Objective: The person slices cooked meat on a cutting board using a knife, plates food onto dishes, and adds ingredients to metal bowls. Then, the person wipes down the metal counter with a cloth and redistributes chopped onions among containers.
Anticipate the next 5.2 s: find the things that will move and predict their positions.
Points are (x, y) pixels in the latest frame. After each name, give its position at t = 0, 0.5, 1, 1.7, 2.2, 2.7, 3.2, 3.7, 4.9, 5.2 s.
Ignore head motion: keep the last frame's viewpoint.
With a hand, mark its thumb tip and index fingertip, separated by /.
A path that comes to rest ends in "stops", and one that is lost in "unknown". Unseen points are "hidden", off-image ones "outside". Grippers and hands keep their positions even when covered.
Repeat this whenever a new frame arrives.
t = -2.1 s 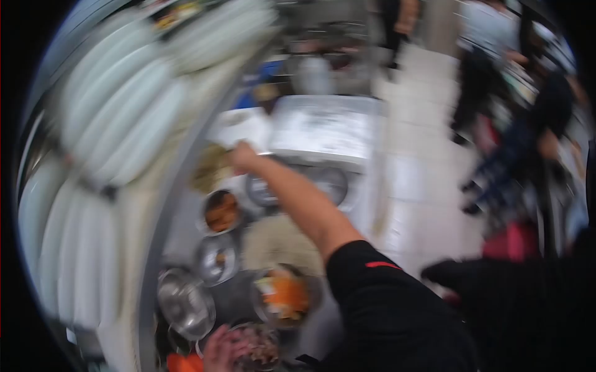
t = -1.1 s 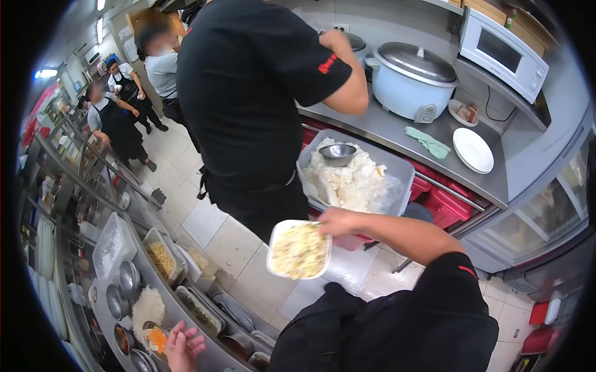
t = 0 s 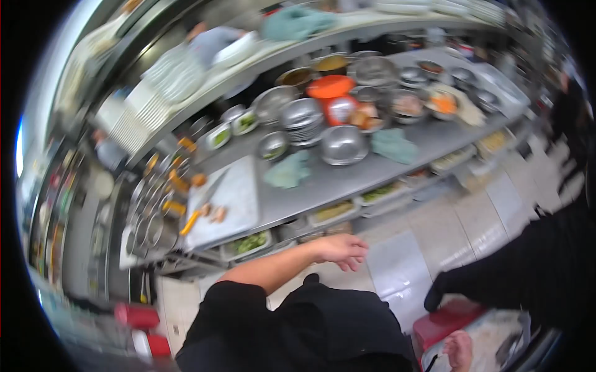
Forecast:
yellow-handled knife: (205, 200) (205, 200) (193, 196) (206, 214) (203, 212) (217, 215) (202, 212) (213, 216) (185, 231) (181, 229)
piece of roast pork: (219, 214) (219, 214) (219, 205) (221, 206) (221, 205) (223, 205) (223, 208) hidden (234, 194) (234, 194)
left hand: (365, 252)/(365, 249) (195, 219)/(192, 207) (185, 220)/(184, 217) (198, 242)/(200, 223) (192, 237)/(197, 219) (208, 245)/(210, 225) (191, 243)/(194, 225) (206, 241)/(207, 221) (184, 255)/(181, 239) (181, 251)/(177, 234)
right hand: (460, 334)/(455, 335) (232, 215)/(232, 206) (219, 210)/(218, 197) (223, 210)/(221, 203) (224, 211)/(223, 203) (225, 211)/(224, 204) (220, 210)/(220, 201) (223, 212)/(222, 203) (207, 215)/(208, 206) (202, 213)/(199, 205)

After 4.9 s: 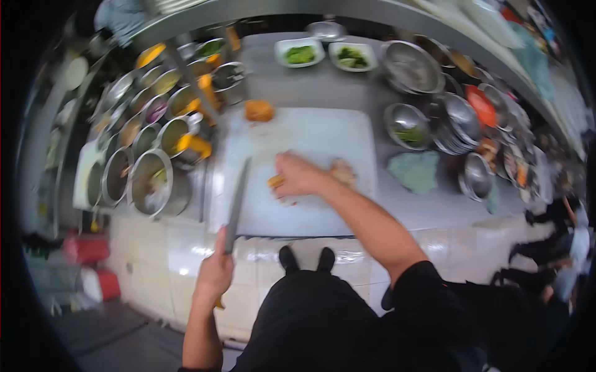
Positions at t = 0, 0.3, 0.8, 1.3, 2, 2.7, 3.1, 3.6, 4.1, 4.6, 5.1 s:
yellow-handled knife: (234, 216) (227, 213) (257, 209) (256, 218) (273, 200) (260, 194) (263, 190) (248, 154) (259, 146) (249, 164) (249, 164)
left hand: (228, 259)/(220, 227) (225, 254)/(215, 220) (236, 263)/(234, 226) (234, 278)/(235, 236) (260, 253)/(257, 216) (247, 251)/(244, 214) (250, 239)/(247, 203) (238, 194)/(241, 174) (257, 179)/(245, 165) (167, 207)/(162, 202) (96, 120)/(95, 114)
right hand: (279, 190)/(281, 173) (279, 191)/(276, 174) (278, 197)/(278, 179) (276, 197)/(275, 182) (283, 196)/(285, 183) (270, 192)/(270, 179) (271, 194)/(270, 178) (307, 194)/(310, 159) (463, 185)/(466, 175) (405, 162)/(405, 146) (320, 115)/(327, 107)

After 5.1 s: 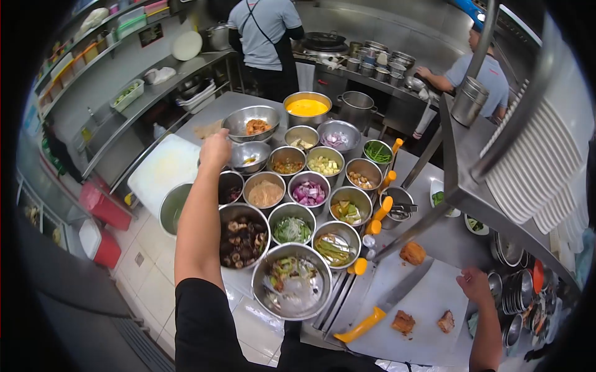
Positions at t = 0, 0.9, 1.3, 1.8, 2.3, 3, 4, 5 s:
steel colander: (250, 124) (235, 112) (351, 278) (470, 321) (481, 329) (508, 325) (242, 110) hidden
small steel bowl: (513, 330) (517, 328) (508, 328) (505, 324) (509, 328) (471, 337) stops
fried meat pieces: (257, 126) (240, 107) (356, 263) (474, 317) (485, 325) (474, 336) stops
left hand: (228, 142)/(227, 132) (210, 122)/(201, 126) (267, 316)/(275, 305) (447, 349)/(453, 332) (462, 353)/(473, 339) (498, 347)/(502, 345) (234, 125)/(225, 127) (515, 334)/(512, 332)
right hand: (459, 280)/(464, 274) (513, 323)/(513, 328) (520, 332)/(521, 336) (511, 339)/(512, 341) (519, 338)/(519, 340) (481, 344)/(480, 347) (491, 338)/(492, 339) (521, 366)/(517, 369)

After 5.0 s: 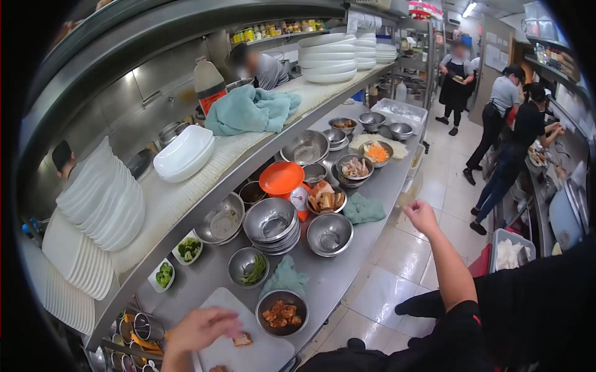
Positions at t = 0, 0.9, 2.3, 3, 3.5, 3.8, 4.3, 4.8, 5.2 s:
steel bowl with spices: (334, 138) (332, 138) (257, 297) hidden hidden hidden hidden hidden hidden
steel bowl of fried chicken: (343, 125) (343, 125) (326, 182) outside hidden hidden (92, 364) hidden hidden
left hand: (230, 323)/(235, 318) (339, 135)/(336, 144) (244, 322)/(234, 316) unknown
right hand: (404, 209)/(409, 210) (360, 130)/(361, 123) (356, 189)/(357, 171) outside unknown

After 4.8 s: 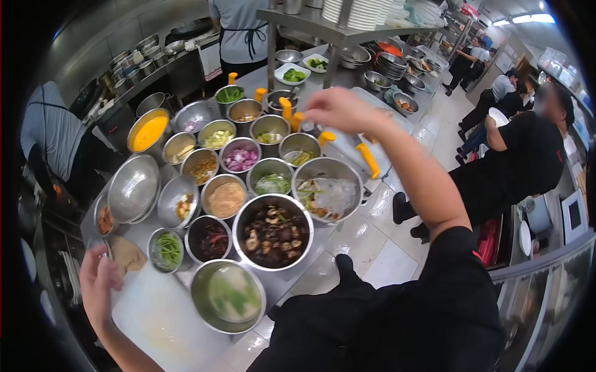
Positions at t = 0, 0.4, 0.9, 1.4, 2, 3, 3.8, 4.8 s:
yellow-handled knife: (359, 147) (359, 147) (359, 147) (359, 147) (359, 147) (359, 147) (365, 163) (371, 129)
piece of roast pork: (384, 113) (384, 113) (384, 113) (386, 110) (401, 97) stops
piece of roast pork: (375, 136) (375, 136) (381, 120) (384, 109) (400, 95) stops
golden chunk of roast pork: (325, 109) (325, 109) (325, 109) (325, 109) (325, 109) (325, 109) (366, 130) (370, 130)
left hand: (105, 258)/(108, 250) (397, 170)/(382, 157) (391, 139)/(376, 129) (382, 107)/(370, 107) (398, 93)/(390, 93) (380, 132)/(368, 123) (393, 171)/(388, 178) (393, 138)/(387, 140)
right hand: (306, 120)/(307, 113) (381, 144)/(373, 121) (382, 123)/(378, 114) (391, 108)/(392, 102) (409, 95)/(407, 94) (396, 71)/(393, 70) (374, 128)/(367, 120) (377, 129)/(372, 122)

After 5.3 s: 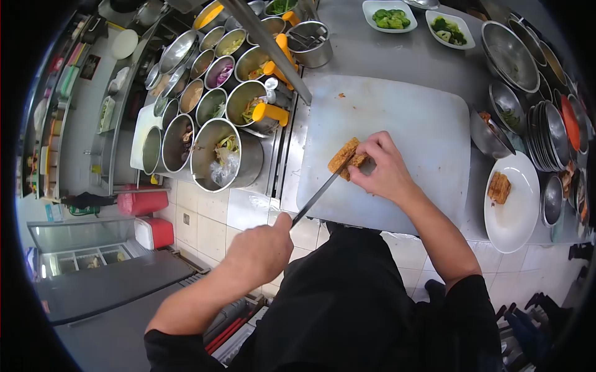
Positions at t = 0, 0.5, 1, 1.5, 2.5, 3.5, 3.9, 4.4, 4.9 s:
yellow-handled knife: (317, 195) (348, 160) (334, 196) (347, 198) (315, 205) (297, 171) (336, 150) (336, 156) (312, 151)
golden chunk of roast pork: (347, 158) (359, 167) (363, 179) (363, 177) (354, 175) (342, 145) stops
left hand: (290, 232)/(286, 221) (321, 191)/(316, 186) (300, 237)/(293, 229) (310, 237)/(306, 228) (288, 242)/(283, 234) (274, 214)/(268, 209) (308, 182)/(302, 177) (304, 193)/(297, 186) (284, 188)/(275, 183)
right hand: (355, 169)/(362, 154) (362, 178)/(371, 162) (366, 192)/(371, 172) (373, 195)/(379, 180) (351, 182)/(359, 162) (347, 163)/(352, 141) (345, 160)/(350, 145) (352, 164)/(358, 148) (338, 152)/(348, 135)

